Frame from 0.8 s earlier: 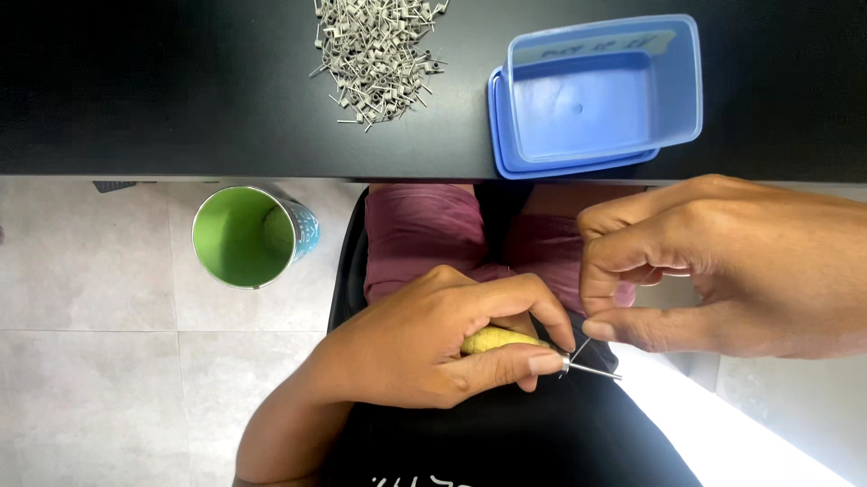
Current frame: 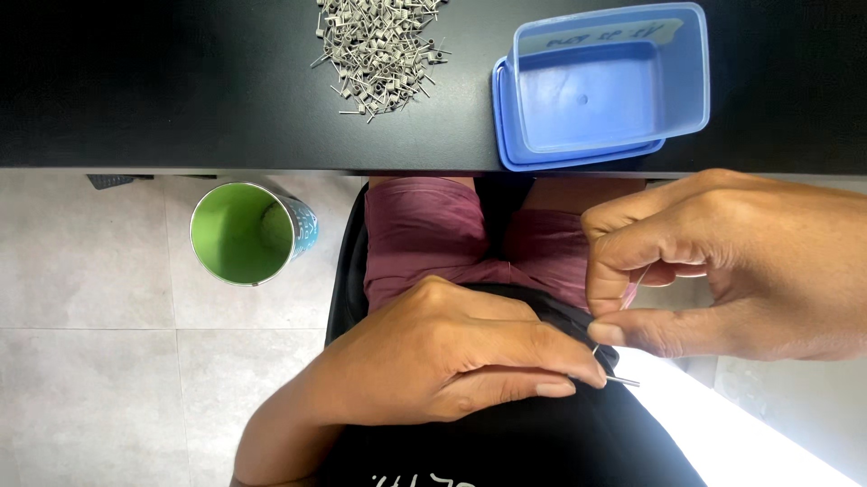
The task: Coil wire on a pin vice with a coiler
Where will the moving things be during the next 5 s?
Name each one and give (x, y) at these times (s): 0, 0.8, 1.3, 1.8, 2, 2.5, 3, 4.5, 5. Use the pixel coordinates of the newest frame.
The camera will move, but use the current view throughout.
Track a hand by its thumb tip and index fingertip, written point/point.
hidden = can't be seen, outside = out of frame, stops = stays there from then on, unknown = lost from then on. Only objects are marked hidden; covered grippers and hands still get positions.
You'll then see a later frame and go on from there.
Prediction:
yellow-handled pin vice: (576, 373) (497, 293) (513, 305) (540, 277) (539, 277) (537, 262) (534, 262) (269, 97) (289, 81)
dark cylindrical coiler: hidden (654, 273) (628, 287) (635, 267) (634, 269) (643, 258) (646, 257) (730, 220) hidden
thin piece of wire: (599, 344) (534, 222) (555, 223) (573, 224) (590, 311) (602, 283) (600, 264) hidden hidden
left hand: (565, 389)/(601, 371) (528, 315)/(547, 286) (538, 333)/(561, 282) (548, 283)/(558, 258) (541, 264)/(587, 260) (537, 255)/(588, 245) (552, 255)/(589, 247) (239, 56)/(240, 92) (324, 73)/(330, 55)
right hand: (595, 335)/(619, 347) (638, 300)/(692, 268) (631, 317)/(654, 262) (645, 298)/(664, 245) (630, 312)/(633, 251) (637, 284)/(689, 244) (640, 270)/(687, 250) (717, 232)/(707, 202) unknown

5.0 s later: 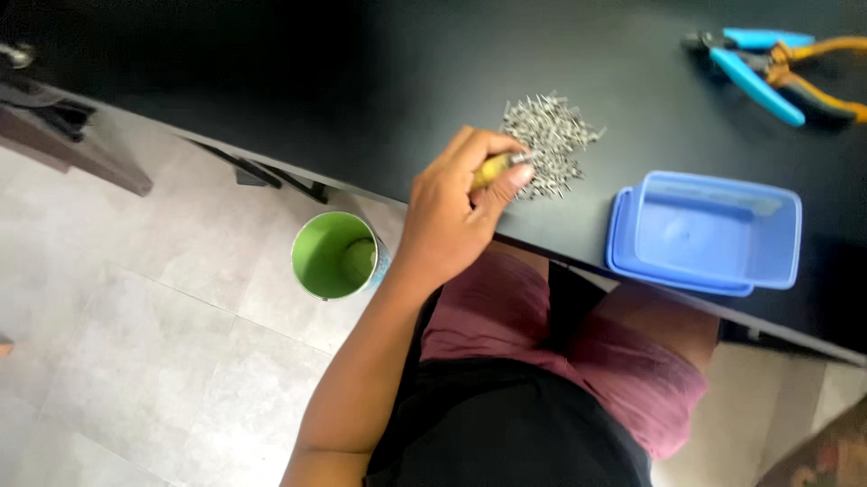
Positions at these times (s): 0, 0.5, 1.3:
yellow-handled pin vice: (497, 166) (495, 172) (476, 134)
left hand: (528, 169)/(524, 159) (537, 183)/(524, 153) (490, 142)/(497, 100)

